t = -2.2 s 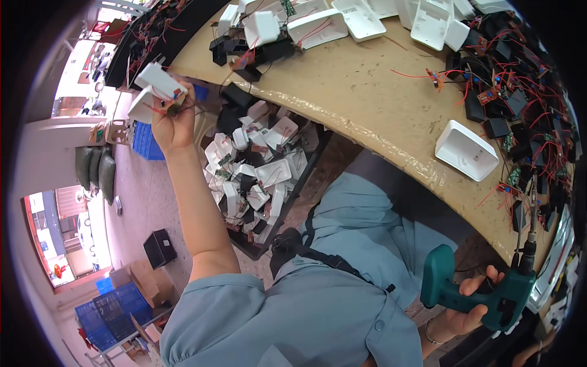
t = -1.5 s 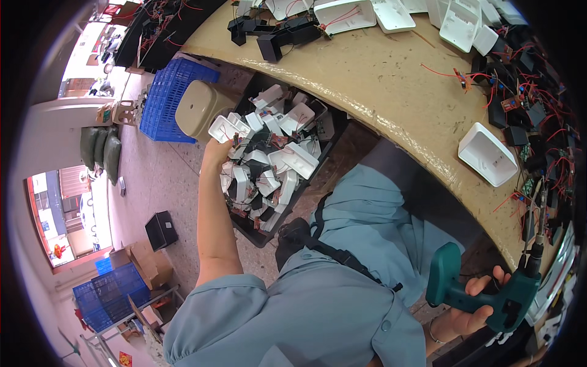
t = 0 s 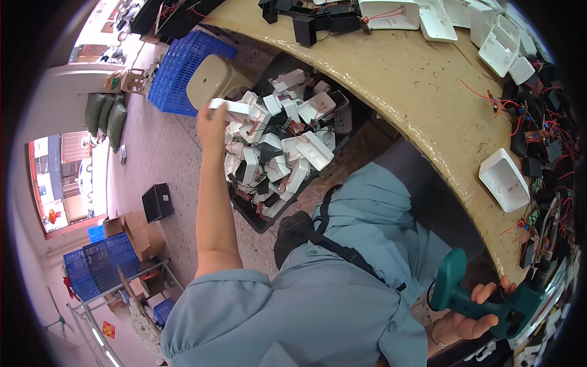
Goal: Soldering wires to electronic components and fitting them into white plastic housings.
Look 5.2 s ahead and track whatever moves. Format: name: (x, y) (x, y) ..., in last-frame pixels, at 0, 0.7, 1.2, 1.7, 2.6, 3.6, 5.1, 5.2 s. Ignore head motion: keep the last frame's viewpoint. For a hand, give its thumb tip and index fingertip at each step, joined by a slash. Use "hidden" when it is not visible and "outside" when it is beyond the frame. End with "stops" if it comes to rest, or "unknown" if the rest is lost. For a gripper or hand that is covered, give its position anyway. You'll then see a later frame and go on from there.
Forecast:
green soldering gun: (504, 310) (507, 306) (505, 303) (499, 310) (498, 307) (497, 306) (493, 324) (493, 323)
bunch of wired white housings: (234, 110) (183, 71) (230, 140) (268, 127) (261, 124) (252, 113) hidden hidden
left hand: (228, 106)/(223, 107) (151, 85)/(165, 70) (214, 133)/(215, 130) (264, 116)/(257, 104) (225, 120)/(227, 114) (212, 113)/(218, 107) unknown
right hand: (494, 325)/(514, 282) (497, 325)/(515, 277) (495, 321)/(513, 273) (490, 326)/(511, 281) (489, 322)/(510, 278) (488, 320)/(508, 276) (480, 340)/(505, 297) (482, 339)/(506, 296)

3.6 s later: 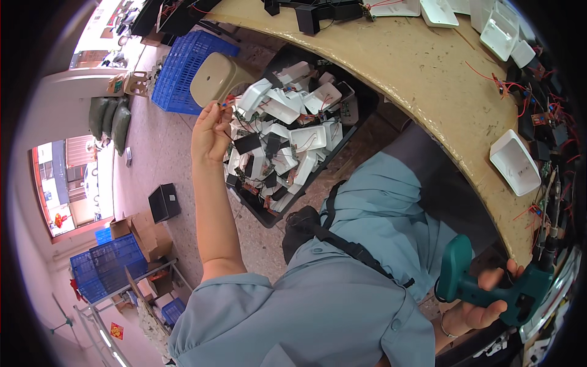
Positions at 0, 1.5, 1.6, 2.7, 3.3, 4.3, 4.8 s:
green soldering gun: (512, 295) (508, 314) (509, 314) (521, 301) (517, 305) (520, 316) (519, 318)
white plastic housing: (438, 11) (438, 11) (438, 11) (473, 59) hidden (474, 54) (474, 54)
right hand: (504, 310)/(522, 264) (496, 332)/(520, 286) (498, 330)/(521, 285) (512, 315)/(530, 274) (507, 320)/(527, 279) (511, 329)/(531, 289) (511, 329)/(529, 295)

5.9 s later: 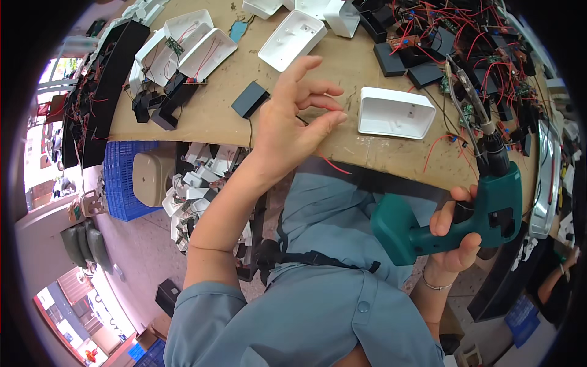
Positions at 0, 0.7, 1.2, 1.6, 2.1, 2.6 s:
green soldering gun: (479, 218) (477, 221) (484, 232) (467, 258) (466, 264) (464, 268)
white plastic housing: (395, 113) (395, 113) (395, 113) (403, 109) (397, 93) (416, 122)
black module with wired circuit board: (250, 100) (253, 100) (286, 120) (289, 120) (288, 120) (300, 130)
left hand: (339, 117)/(323, 69) (330, 165)/(336, 158) (381, 179)/(400, 166) (385, 130)/(393, 122) (396, 92)/(394, 87) (407, 148)/(411, 142)
right hand: (478, 244)/(471, 179) (476, 248)/(470, 185) (480, 257)/(478, 197) (450, 279)/(464, 231) (441, 286)/(462, 239) (441, 289)/(459, 242)

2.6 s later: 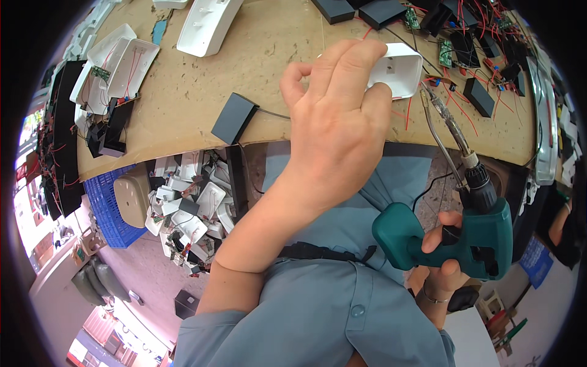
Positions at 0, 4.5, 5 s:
green soldering gun: (472, 240) (503, 238) (500, 232)
white plastic housing: (381, 71) hidden (361, 66)
right hand: (448, 271)/(463, 208) (476, 271)/(490, 206) (477, 260)/(496, 200)

